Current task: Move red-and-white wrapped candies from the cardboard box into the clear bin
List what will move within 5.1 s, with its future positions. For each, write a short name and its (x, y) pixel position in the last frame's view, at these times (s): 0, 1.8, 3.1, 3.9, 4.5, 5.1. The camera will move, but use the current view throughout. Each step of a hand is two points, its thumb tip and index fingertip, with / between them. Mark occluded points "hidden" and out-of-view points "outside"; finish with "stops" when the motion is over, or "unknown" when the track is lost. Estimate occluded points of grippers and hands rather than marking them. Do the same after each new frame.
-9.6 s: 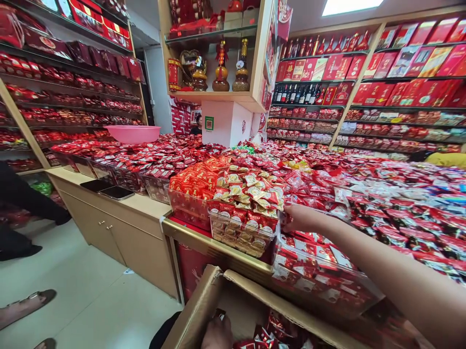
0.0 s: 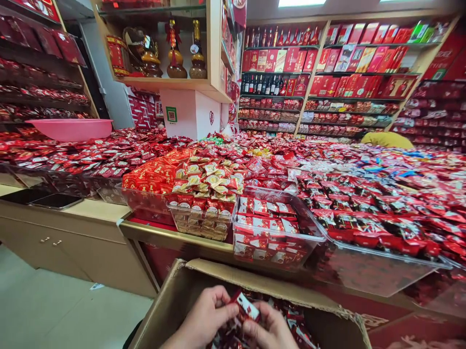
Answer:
red-and-white wrapped candy: (246, 306) (277, 230) hidden hidden hidden hidden
red-and-white wrapped candy: hidden hidden hidden (228, 327) (252, 300) (270, 288)
left hand: (239, 306)/(229, 310) (223, 305)/(226, 302) (207, 343)/(213, 324) (230, 306)/(234, 304) (246, 280)/(254, 290) (227, 269)/(235, 264)
right hand: (248, 313)/(246, 317) (287, 250)/(285, 249) unknown

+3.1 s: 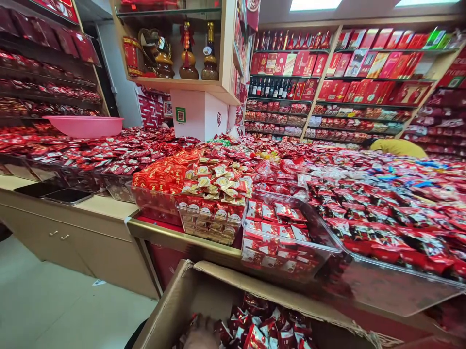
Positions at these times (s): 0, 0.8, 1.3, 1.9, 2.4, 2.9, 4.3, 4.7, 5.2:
red-and-white wrapped candy: hidden (236, 335) (265, 310) (287, 299) hidden hidden hidden hidden hidden
left hand: (212, 348)/(218, 329) (239, 313)/(242, 311) (260, 288)/(267, 299) (243, 276)/(249, 270) unknown

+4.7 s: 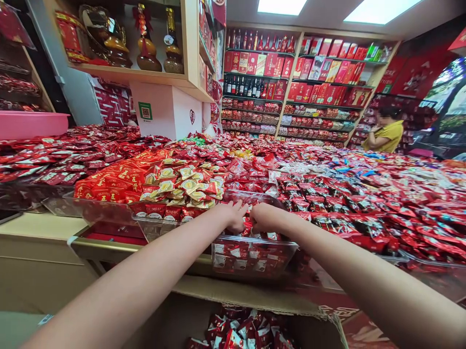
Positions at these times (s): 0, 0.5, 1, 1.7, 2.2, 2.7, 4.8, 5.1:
right hand: (256, 231)/(254, 226) (270, 236)/(267, 231) (269, 230)/(268, 230) (312, 300)/(312, 308) (254, 222)/(245, 210) (245, 212)/(241, 206) outside outside

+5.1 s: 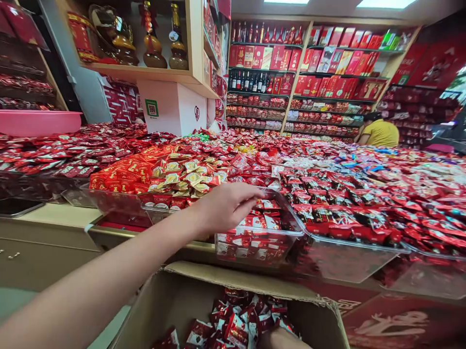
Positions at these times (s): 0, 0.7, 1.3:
red-and-white wrapped candy: hidden (237, 327) (247, 318)
left hand: (254, 205)/(267, 200) (217, 329)/(224, 309) (235, 306)/(247, 305)
right hand: outside (245, 334)/(242, 315) (257, 321)/(256, 331)

